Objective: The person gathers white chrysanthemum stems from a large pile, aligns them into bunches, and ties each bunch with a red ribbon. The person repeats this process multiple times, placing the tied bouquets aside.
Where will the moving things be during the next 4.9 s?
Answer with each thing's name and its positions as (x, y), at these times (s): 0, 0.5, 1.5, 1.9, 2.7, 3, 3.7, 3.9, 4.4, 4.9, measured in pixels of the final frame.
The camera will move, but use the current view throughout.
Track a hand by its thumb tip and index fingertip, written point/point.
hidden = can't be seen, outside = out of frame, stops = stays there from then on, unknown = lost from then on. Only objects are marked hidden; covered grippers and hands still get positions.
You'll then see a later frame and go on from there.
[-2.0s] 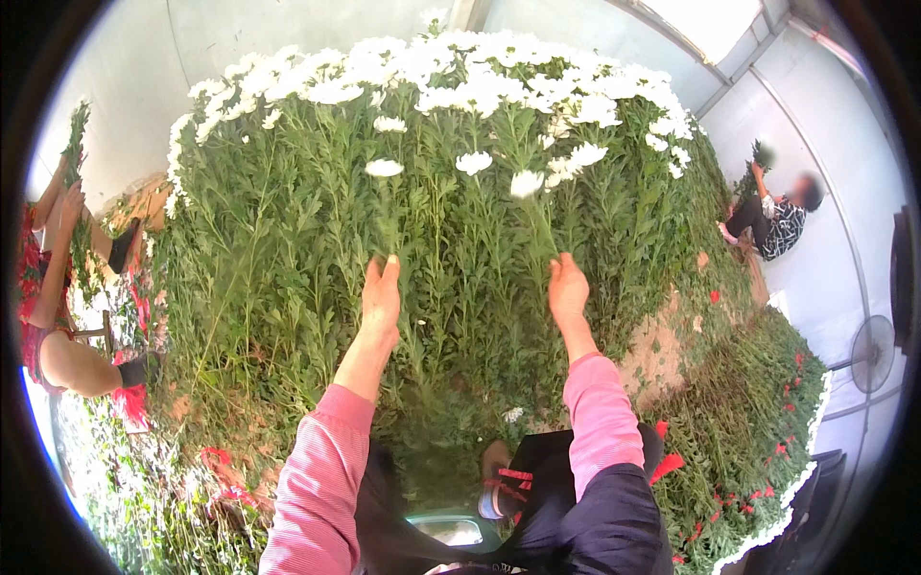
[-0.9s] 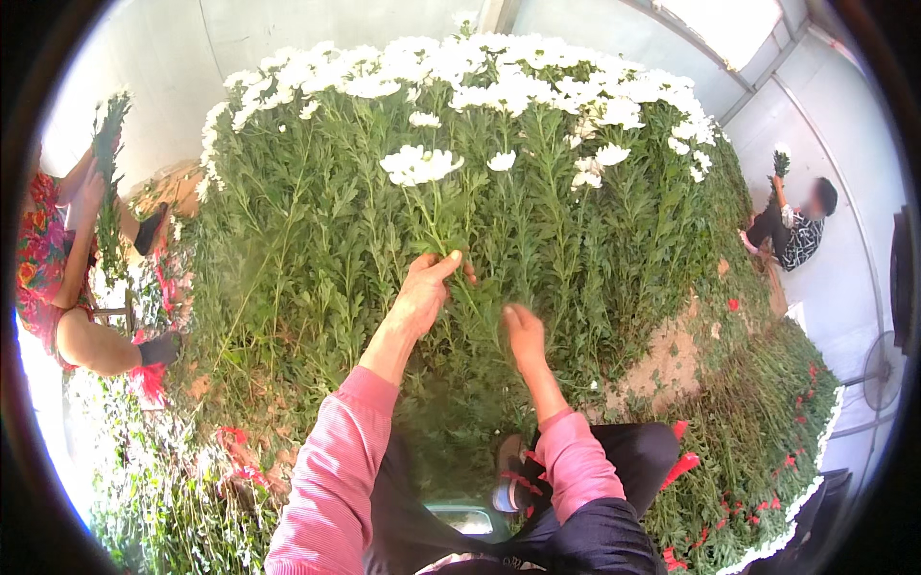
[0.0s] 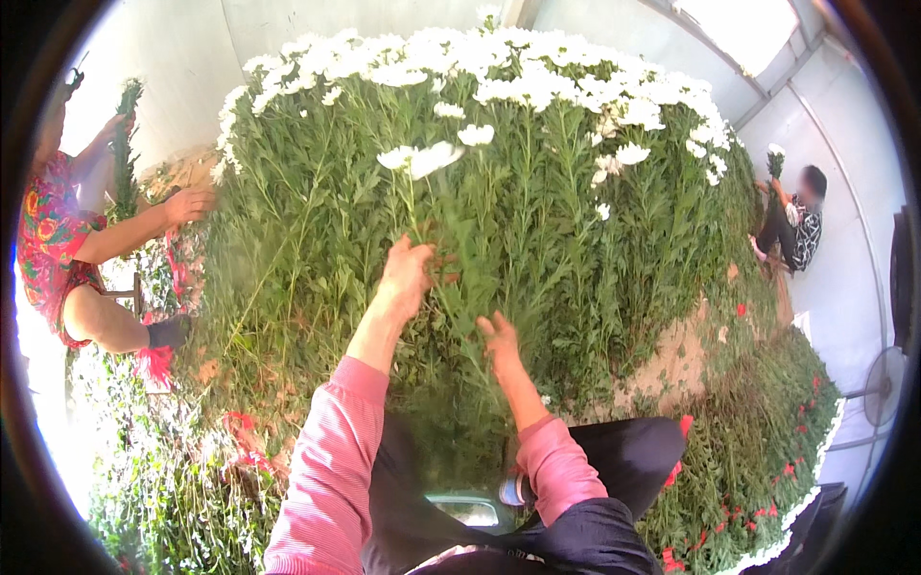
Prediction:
bunch of white chrysanthemums: (420, 241) (443, 247) (419, 242) (388, 243) (351, 233) (340, 249) (292, 288) (341, 255) (409, 232) (425, 246)
single small-flowered chrysanthemum stem: hidden hidden hidden hidden hidden (422, 344) (714, 327) hidden hidden hidden
left hand: (422, 253)/(428, 232) (467, 258)/(461, 250) (429, 234)/(418, 233) (388, 229)/(396, 236) (345, 226)/(363, 229) (327, 249)/(350, 257) (263, 250)/(275, 243) (328, 239)/(346, 240) (413, 225)/(425, 234) (418, 228)/(429, 227)
right hand: (478, 318)/(487, 313) (456, 324)/(467, 310) (452, 343)/(455, 337) (533, 309)/(520, 308) (517, 259)/(519, 260) (450, 301)/(455, 309) (708, 335)/(716, 334) (641, 302)/(653, 292) (542, 261)/(547, 270) (480, 379)/(481, 372)

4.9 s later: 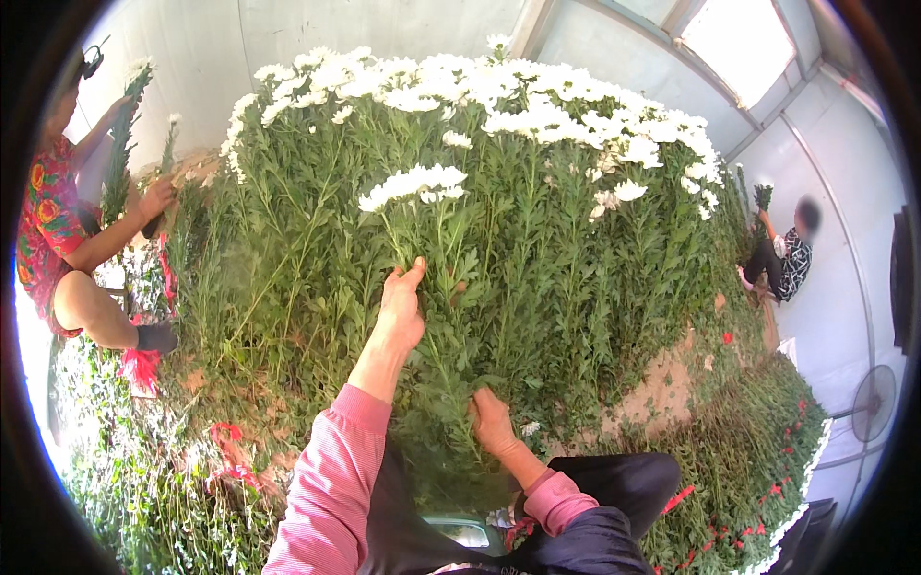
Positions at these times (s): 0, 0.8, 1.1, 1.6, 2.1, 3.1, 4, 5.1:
bunch of white chrysanthemums: (424, 273) (434, 281) (394, 278) (377, 268) (392, 260) (343, 276) (356, 262) (370, 268)
left hand: (421, 256)/(430, 255) (451, 292)/(444, 283) (403, 274)/(402, 283) (386, 260)/(388, 272) (396, 256)/(404, 264) (343, 251)/(345, 274) (356, 254)/(356, 274) (370, 248)/(377, 262)
right hand: (472, 405)/(474, 398) (431, 370)/(437, 362) (406, 351)/(431, 331) (461, 292)/(479, 282) (463, 322)/(466, 292) (457, 262)/(470, 259) (467, 225)/(473, 217) (621, 76)/(604, 74)

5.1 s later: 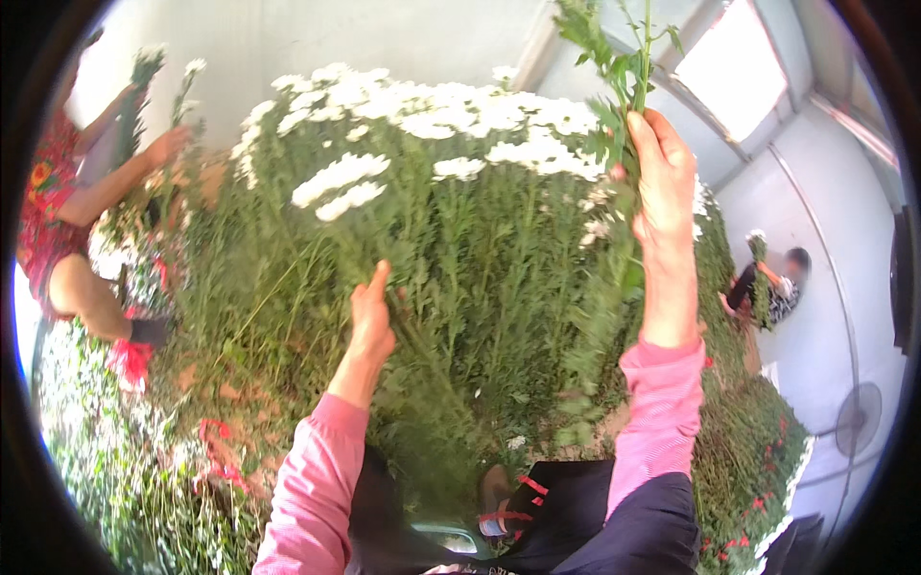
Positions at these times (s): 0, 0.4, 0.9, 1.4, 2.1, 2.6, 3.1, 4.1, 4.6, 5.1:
bunch of white chrysanthemums: (377, 280) (394, 275) (399, 283) (347, 285) (353, 282) (408, 285) (397, 286) (378, 281) (562, 361) (718, 455)
left hand: (379, 262)/(384, 275) (387, 261)/(410, 272) (410, 279)/(406, 287) (359, 277)/(345, 291) (370, 273)/(358, 288) (389, 280)/(399, 288) (409, 289)/(407, 284) (403, 286)/(400, 288) (527, 383)/(533, 335) (615, 499)/(644, 451)
right hand: (617, 126)/(602, 123) (440, 311)/(444, 301) (463, 304)/(460, 304) (451, 276)/(471, 275) (448, 268)/(467, 267) (452, 332)/(440, 346) (410, 340)/(414, 348) (428, 350)/(424, 319) (538, 404)/(559, 333) (753, 484)/(755, 420)

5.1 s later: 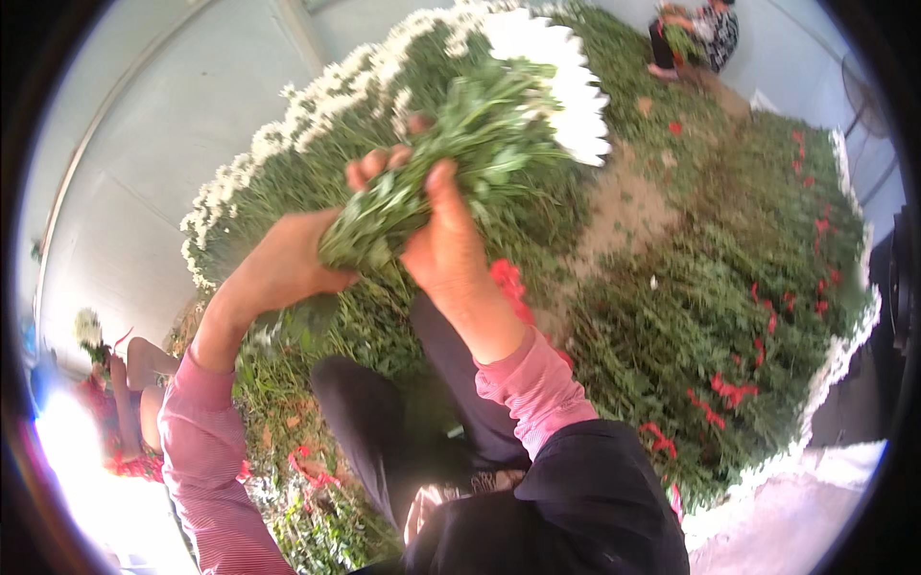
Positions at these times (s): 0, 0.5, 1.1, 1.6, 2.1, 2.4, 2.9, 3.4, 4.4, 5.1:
bunch of white chrysanthemums: (417, 187) (338, 359) (333, 363) (329, 360) (329, 357) (331, 353) (331, 357) (297, 381) (295, 385) (318, 368)
bundle of red ribbons: (511, 292) (511, 292) (479, 319) (478, 319) (479, 320) (533, 280) (526, 323) (573, 315) (575, 310) (510, 319)
left hand: (347, 292)/(351, 241) (367, 395)/(363, 386) (358, 389)/(353, 375) (352, 386)/(348, 372) (354, 385)/(350, 372) (354, 386)/(352, 374) (350, 387)/(346, 375) (323, 402)/(315, 390) (321, 401)/(311, 394) (342, 389)/(324, 382)
right hand: (447, 175)/(402, 129) (517, 309)/(510, 313) (496, 308)/(497, 302) (512, 305)/(511, 305) (534, 290)/(536, 284) (628, 226)/(625, 225) (555, 320)/(544, 329) (574, 339)/(577, 327) (603, 308)/(602, 301) (544, 301)/(543, 295)

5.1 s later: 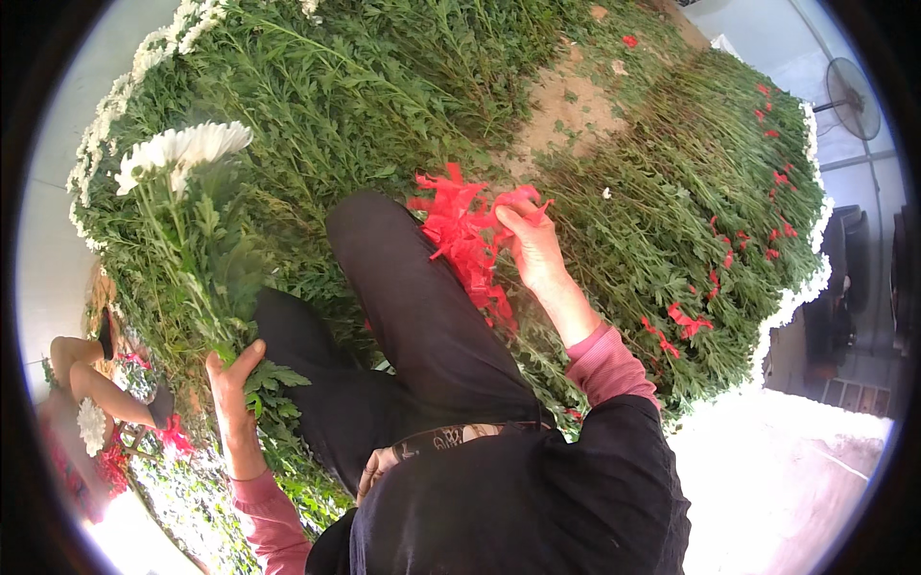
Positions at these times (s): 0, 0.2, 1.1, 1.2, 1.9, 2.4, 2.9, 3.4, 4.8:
bunch of white chrysanthemums: (223, 319) (225, 320) (236, 313) (228, 320) (132, 290) (206, 252) (201, 260) (184, 266) (294, 274)
bundle of red ribbons: (463, 233) (436, 240) stops
red ribbon: hidden (508, 209) (644, 121) (672, 129) outside (243, 207) (247, 228) (226, 223) (284, 211)
red ribbon: hidden hidden hidden hidden hidden (292, 314) (300, 312) (394, 258) (444, 307)
left hand: (256, 344)/(234, 334) (258, 344)/(241, 329) (268, 340)/(254, 323) (269, 362)/(256, 336) (152, 299)/(167, 239) (231, 251)/(222, 230) (242, 272)/(239, 238) (214, 278)/(209, 258) (313, 305)/(269, 251)
right hand: (502, 208)/(499, 200) (486, 205)/(486, 208) (710, 125)/(705, 127) (717, 85)/(711, 83) (243, 162)/(239, 166) (313, 344)/(307, 339) (290, 209)/(282, 207) (502, 150)/(504, 150) (257, 146)/(268, 150)

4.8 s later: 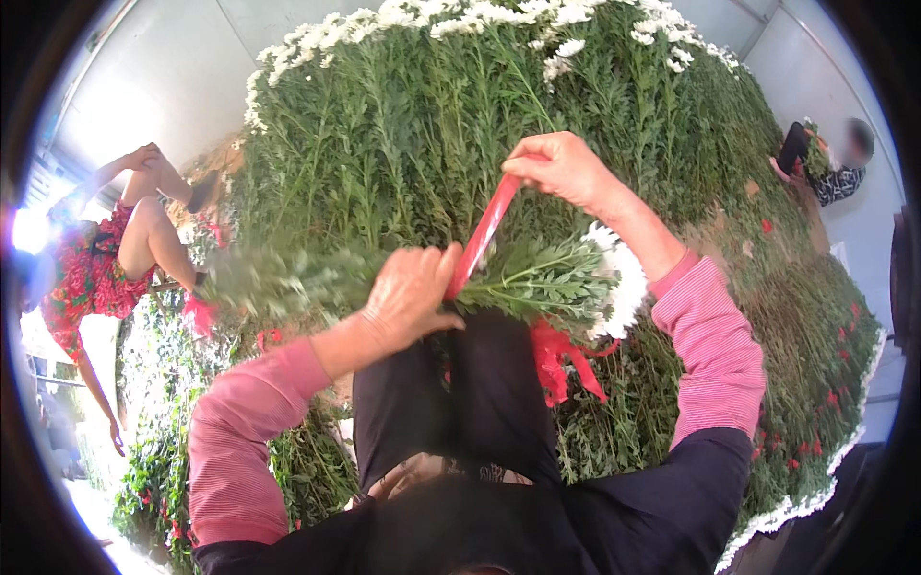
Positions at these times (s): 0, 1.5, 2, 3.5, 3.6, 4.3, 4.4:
bunch of white chrysanthemums: (453, 283) (451, 324) (443, 321) (456, 319) stops
red ribbon: (484, 234) (457, 297) (414, 277) (472, 295) (475, 293) (447, 320) (452, 314)
left hand: (451, 314)/(446, 254) (445, 286)/(459, 294) (434, 278)/(438, 290) (455, 308)/(458, 305) (451, 305)/(456, 305) (435, 298)/(439, 290) (441, 297)/(444, 287)
right hand: (494, 175)/(497, 183) (472, 262)/(458, 260) (444, 306)/(455, 298) (492, 299)/(478, 298) (510, 293)/(490, 284) (468, 302)/(460, 275) (469, 301)/(461, 275)

